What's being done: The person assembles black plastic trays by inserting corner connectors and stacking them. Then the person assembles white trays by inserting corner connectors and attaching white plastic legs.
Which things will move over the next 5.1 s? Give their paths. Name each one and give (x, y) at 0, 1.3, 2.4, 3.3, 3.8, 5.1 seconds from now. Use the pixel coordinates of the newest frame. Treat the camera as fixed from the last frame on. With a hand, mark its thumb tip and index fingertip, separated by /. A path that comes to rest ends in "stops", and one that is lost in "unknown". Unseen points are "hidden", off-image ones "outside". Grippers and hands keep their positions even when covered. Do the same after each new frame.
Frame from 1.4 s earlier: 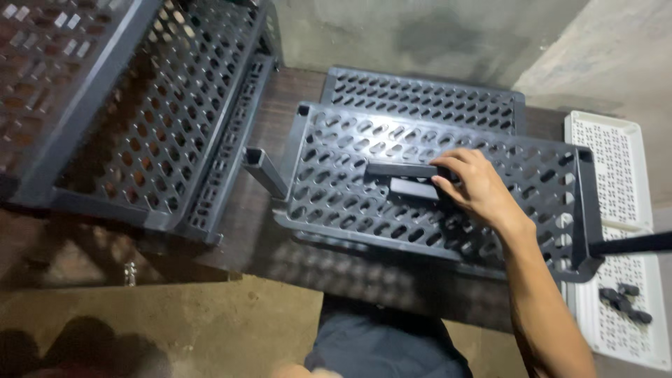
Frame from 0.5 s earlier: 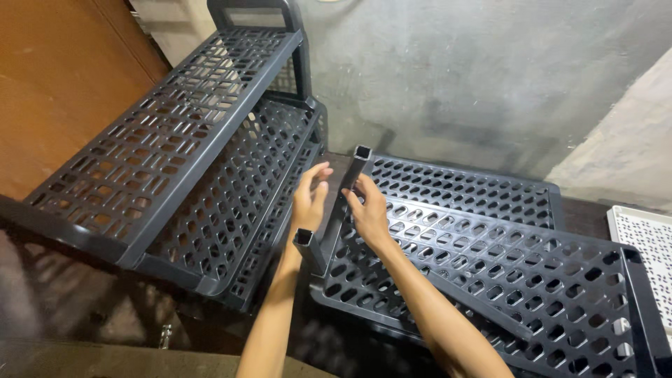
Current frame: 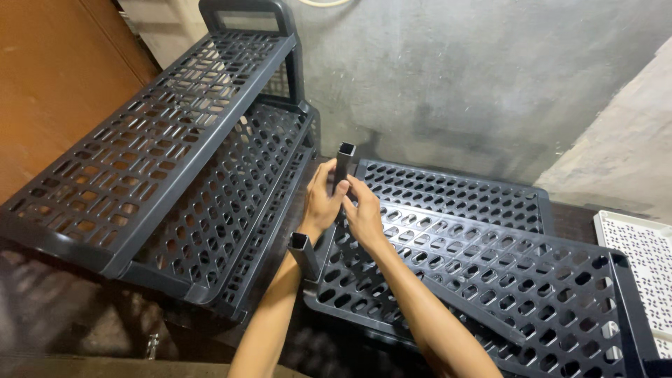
black square corner post: (472, 311) (472, 311) (536, 368) outside outside outside
left hand: (346, 180)/(341, 164) (327, 161)/(344, 165) (368, 324)/(370, 313) outside/(659, 242) outside outside/(671, 239)
right hand: (342, 196)/(345, 176) (339, 207)/(344, 191) (521, 357)/(523, 336) outside (641, 268)/(648, 245) (636, 266)/(640, 254)

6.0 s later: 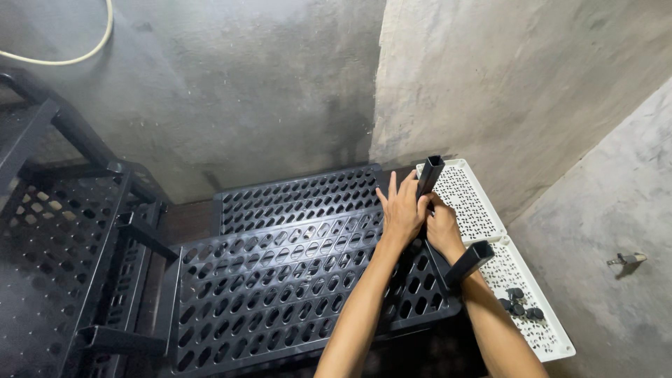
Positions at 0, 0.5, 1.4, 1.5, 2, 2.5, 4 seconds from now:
black square corner post: (427, 180) (427, 181) (420, 201) stops
black rack base of stacked trays with posts: (304, 292) (304, 292) (304, 287) (307, 290) (308, 304) (317, 306) (324, 307)
left hand: (428, 194)/(421, 184) (428, 194)/(420, 187) (310, 230)/(297, 221) (306, 234)/(295, 226) (307, 246)/(296, 237) (307, 253)/(298, 244) (230, 218)/(221, 223)
right hand: (421, 204)/(423, 198) (419, 204)/(424, 198) (503, 240)/(500, 230) (546, 283)/(540, 273) (311, 233)/(312, 226) (321, 245)/(323, 239) (354, 192)/(370, 184)

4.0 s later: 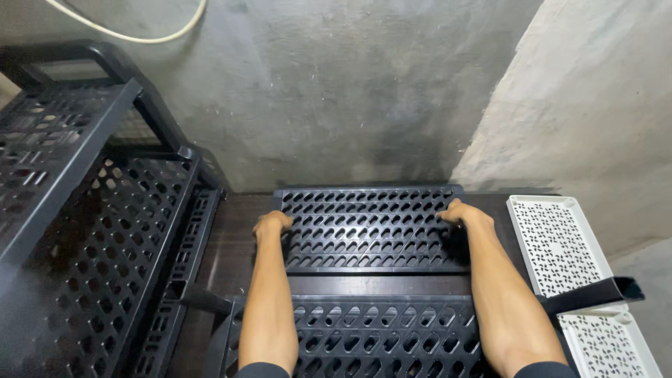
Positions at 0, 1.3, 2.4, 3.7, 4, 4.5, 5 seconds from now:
black perforated plastic tray: (368, 229) (363, 205) (383, 326) outside outside outside outside
left hand: (290, 221)/(279, 223) (257, 213)/(228, 212) outside outside outside outside outside
right hand: (434, 214)/(453, 206) (467, 171)/(496, 180) outside outside/(654, 292) outside/(658, 298) outside outside

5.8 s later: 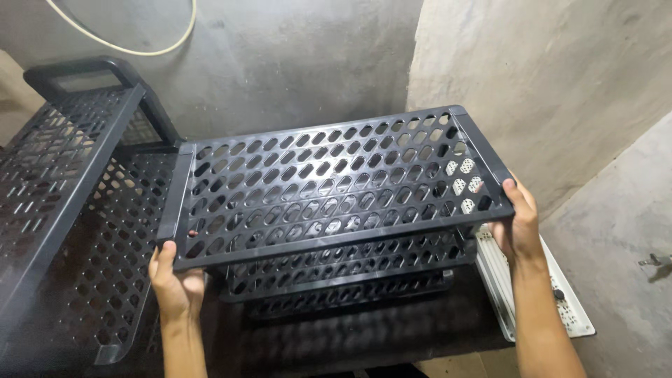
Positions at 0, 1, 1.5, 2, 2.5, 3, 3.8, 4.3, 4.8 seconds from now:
black perforated plastic tray: (331, 187) (325, 179) (326, 183) (325, 188) (323, 191) (333, 182) (345, 181) (338, 183) (328, 174)
left hand: (168, 243)/(175, 228) (163, 235)/(178, 224) (163, 237)/(179, 227) (159, 244)/(175, 232) (160, 244)/(178, 232) (152, 241)/(178, 227) (158, 136)/(171, 143) (196, 183)/(173, 158) (192, 172)/(182, 159)
right hand: (510, 179)/(491, 169) (501, 192)/(492, 165) (472, 133)/(472, 105) (459, 120)/(458, 100) (462, 120)/(461, 100) (463, 127)/(458, 105) (419, 116)/(424, 88) (312, 159)/(306, 129) (310, 170)/(303, 140)

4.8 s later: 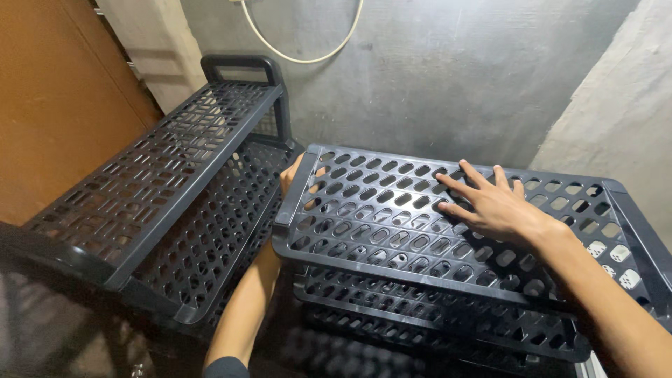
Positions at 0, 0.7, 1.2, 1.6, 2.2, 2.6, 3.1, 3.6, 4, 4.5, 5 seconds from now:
black perforated plastic tray: (462, 220) (461, 222) (460, 221) (462, 224) (461, 226) (449, 227) (431, 227) (433, 233) (431, 231) (432, 229) (457, 233)
left hand: (330, 178)/(325, 164) (327, 168)/(306, 138) (320, 166)/(316, 147) (292, 146)/(320, 148) (316, 150)/(331, 143) (310, 138)/(319, 148) (336, 157)/(325, 149) (334, 157)/(320, 150) (333, 158)/(320, 151) (266, 169)/(275, 162) (264, 227)/(295, 233)
right hand: (442, 210)/(439, 177) (447, 213)/(439, 178) (447, 212)/(439, 178) (445, 212)/(440, 180) (444, 212)/(439, 180) (479, 205)/(475, 171) (582, 187)/(592, 174) (602, 186)/(597, 178) (596, 189)/(595, 178) outside outside/(633, 277)

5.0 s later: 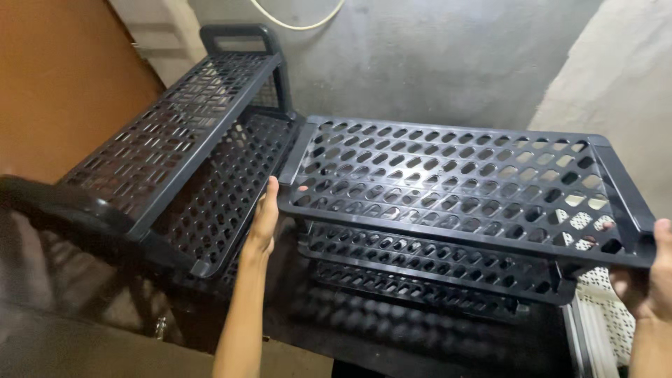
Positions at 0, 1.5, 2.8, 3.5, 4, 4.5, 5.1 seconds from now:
black perforated plastic tray: (457, 186) (446, 184) (451, 189) (440, 175) (440, 175) (436, 179) (442, 177)
left hand: (272, 180)/(301, 187) (279, 173)/(298, 183) (300, 124)/(291, 113) (340, 121)/(323, 106) (335, 123)/(323, 107) (325, 123)/(308, 106) (286, 169)/(299, 168)
right hand: (664, 231)/(626, 224) (655, 230)/(615, 232) (648, 170)/(662, 153) (564, 151)/(592, 126) (570, 147)/(593, 126) (639, 145)/(635, 136) (615, 273)/(633, 253)

